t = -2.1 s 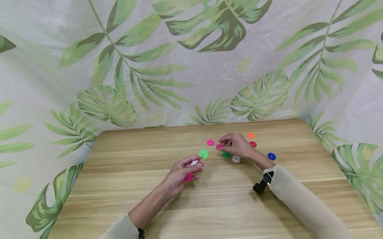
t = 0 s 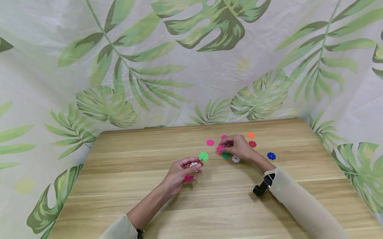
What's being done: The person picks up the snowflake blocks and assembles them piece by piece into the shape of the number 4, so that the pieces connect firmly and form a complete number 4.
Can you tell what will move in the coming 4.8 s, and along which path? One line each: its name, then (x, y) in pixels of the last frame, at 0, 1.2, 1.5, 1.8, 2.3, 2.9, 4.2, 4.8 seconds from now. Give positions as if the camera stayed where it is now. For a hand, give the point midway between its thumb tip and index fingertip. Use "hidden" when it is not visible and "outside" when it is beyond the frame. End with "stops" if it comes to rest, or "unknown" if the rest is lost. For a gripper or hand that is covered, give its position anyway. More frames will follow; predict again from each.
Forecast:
pink snowflake block: (220, 149) (214, 152) (214, 152) (213, 153) (212, 154) (211, 153) stops
right hand: (213, 148) (208, 149) (208, 150) (207, 151) (206, 153) (206, 151) (218, 153) (218, 155)

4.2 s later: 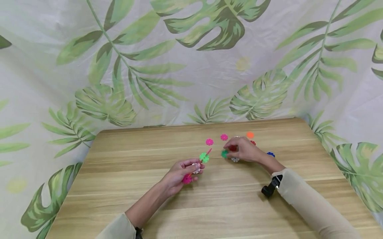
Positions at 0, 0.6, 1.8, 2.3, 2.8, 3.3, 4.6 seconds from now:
teal green snowflake block: (225, 153) (225, 154) (224, 155) (223, 154) (221, 148) (217, 145) (213, 147)
right hand: (217, 152) (217, 154) (217, 154) (217, 153) (215, 147) (211, 144) (207, 145)

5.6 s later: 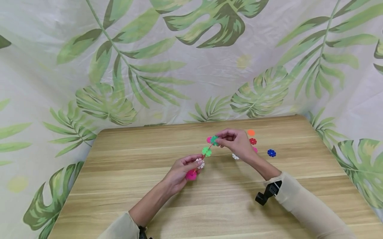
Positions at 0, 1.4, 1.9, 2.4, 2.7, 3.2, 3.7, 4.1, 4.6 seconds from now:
multicolored snowflake block assembly: (200, 163) (204, 168) (204, 169) (200, 163) (198, 162) (198, 161) (195, 159) (195, 157) (196, 156)
pink snowflake block: (211, 146) (211, 148) (210, 148) (203, 143) (200, 141) (199, 140) (196, 139) stops
teal green snowflake block: (215, 141) (213, 141) (212, 142) (204, 136) (201, 135) (200, 134) (196, 133) (194, 130) (194, 129)
white snowflake block: (236, 156) (236, 156) (236, 156) (236, 156) (236, 156) (236, 155) (236, 156) (234, 156) (225, 161)
left hand: (196, 159) (200, 167) (200, 168) (195, 163) (193, 162) (193, 161) (190, 159) (190, 157) (191, 156)
right hand: (208, 139) (206, 139) (206, 139) (215, 141) (222, 147) (228, 154) (228, 155) (226, 156) (218, 160)

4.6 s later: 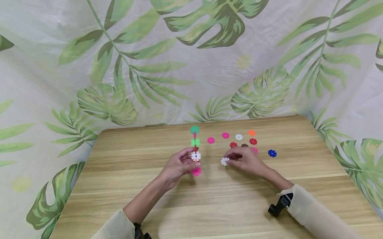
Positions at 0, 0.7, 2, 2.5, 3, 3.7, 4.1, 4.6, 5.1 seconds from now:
multicolored snowflake block assembly: (196, 156) (197, 155) (199, 153) (199, 153) (201, 153) (202, 153) (203, 154) (202, 151) (203, 150)
white snowflake block: (225, 161) (216, 165) (213, 165) (213, 163) (210, 161) (209, 161) (208, 161) (208, 158) (209, 156)
right hand: (218, 160) (210, 164) (206, 164) (206, 162) (205, 160) (204, 159) (204, 160) (200, 161) (200, 160)

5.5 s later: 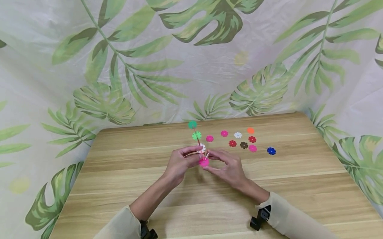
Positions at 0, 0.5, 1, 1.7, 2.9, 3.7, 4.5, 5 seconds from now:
multicolored snowflake block assembly: (201, 149) (196, 149) (194, 151) stops
white snowflake block: (207, 155) (202, 155) (199, 157) stops
pink snowflake block: (209, 139) (209, 139) (209, 139) (209, 139) (208, 139) (211, 140) (212, 144) (209, 152)
left hand: (196, 151) (191, 152) (188, 154) stops
right hand: (199, 159) (203, 157) (206, 147) (203, 139) (201, 139) (204, 140) (206, 144) (203, 150)

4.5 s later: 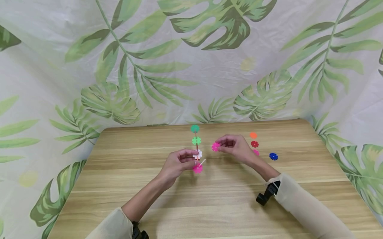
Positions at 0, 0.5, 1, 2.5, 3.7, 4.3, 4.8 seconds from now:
multicolored snowflake block assembly: (198, 155) (199, 154) (201, 155) (200, 153) (203, 152) (203, 152) (204, 149)
white snowflake block: (202, 162) (204, 162) (205, 163) (206, 161) (208, 160) (209, 160) (211, 157)
pink snowflake block: (216, 147) (213, 154) (212, 156) (210, 154) (213, 154) (214, 154) (215, 151)
left hand: (192, 158) (193, 158) (195, 159) (195, 156) (197, 155) stops
right hand: (209, 146) (207, 152) (206, 154) (199, 156) (202, 155) stops

